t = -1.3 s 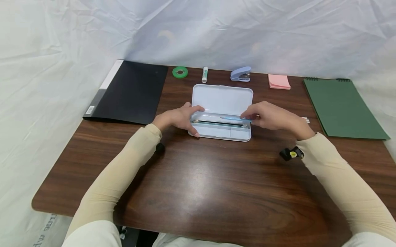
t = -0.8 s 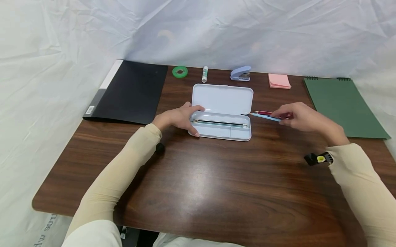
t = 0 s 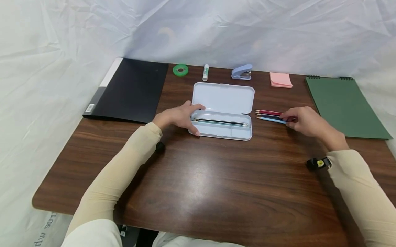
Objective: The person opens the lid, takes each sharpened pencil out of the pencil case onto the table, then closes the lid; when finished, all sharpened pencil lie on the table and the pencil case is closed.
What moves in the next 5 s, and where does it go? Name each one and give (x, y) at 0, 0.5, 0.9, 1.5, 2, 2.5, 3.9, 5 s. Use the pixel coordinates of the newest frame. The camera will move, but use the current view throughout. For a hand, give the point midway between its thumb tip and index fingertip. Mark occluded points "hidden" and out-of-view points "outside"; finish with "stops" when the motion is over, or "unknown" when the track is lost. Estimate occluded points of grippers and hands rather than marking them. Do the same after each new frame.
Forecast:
pale green pencil: (222, 123) (222, 123) (222, 123) (222, 123) (222, 123) (222, 123) (220, 124) (244, 117)
right hand: (288, 121) (291, 119) (291, 118) (282, 112) (242, 116) (223, 121) (221, 125) (250, 120)

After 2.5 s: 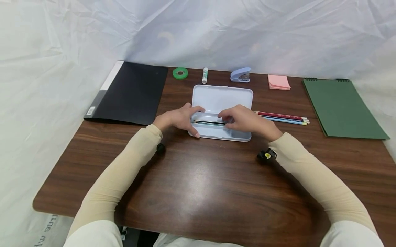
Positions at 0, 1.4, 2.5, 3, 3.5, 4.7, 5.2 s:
pale green pencil: (219, 125) (220, 125) (243, 118) (268, 120) (280, 124) stops
right hand: (223, 123) (220, 126) (248, 121) (276, 122) (288, 125) (290, 121) (290, 120)

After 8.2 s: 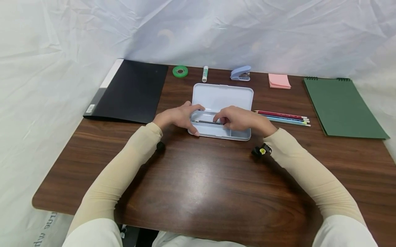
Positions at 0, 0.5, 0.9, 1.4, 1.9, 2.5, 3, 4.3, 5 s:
black and silver striped pencil: (220, 123) (219, 122) (220, 122) (225, 122) (236, 121) (253, 122) (271, 122) (279, 125) (280, 123)
right hand: (220, 125) (220, 124) (221, 123) (227, 122) (239, 121) (255, 122) (277, 123) (288, 125) (291, 122)

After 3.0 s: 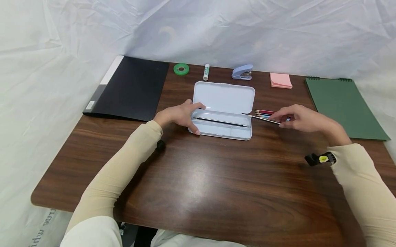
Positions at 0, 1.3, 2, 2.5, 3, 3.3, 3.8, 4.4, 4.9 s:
black and silver striped pencil: (273, 121) (279, 124) (279, 123) (278, 122) (285, 124) stops
right hand: (278, 123) (290, 125) (292, 121) (293, 121) (279, 114) (254, 114) (223, 123) stops

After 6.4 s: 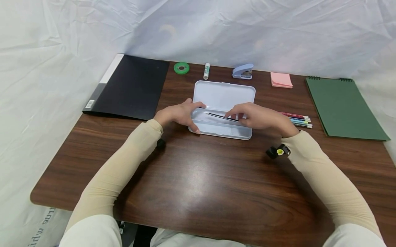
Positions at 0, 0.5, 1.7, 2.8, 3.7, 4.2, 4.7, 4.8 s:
black and silver striped pencil: (231, 119) (244, 120) (281, 126) (280, 124) (282, 123) (283, 123) stops
right hand: (234, 119) (248, 121) (289, 128) (291, 125) (294, 122) (295, 122) (274, 109) (266, 108)

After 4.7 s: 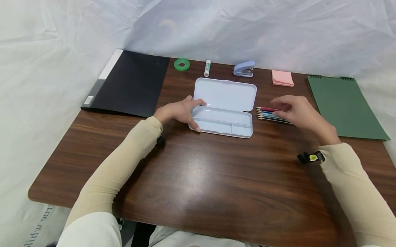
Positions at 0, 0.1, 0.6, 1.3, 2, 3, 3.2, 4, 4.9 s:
red pencil: hidden hidden hidden hidden (222, 121) (223, 120) (223, 120) (227, 118) (234, 117)
right hand: (276, 108) (268, 107) (230, 117) (222, 122) (222, 121) (222, 120) (222, 120) (225, 117) (234, 117)

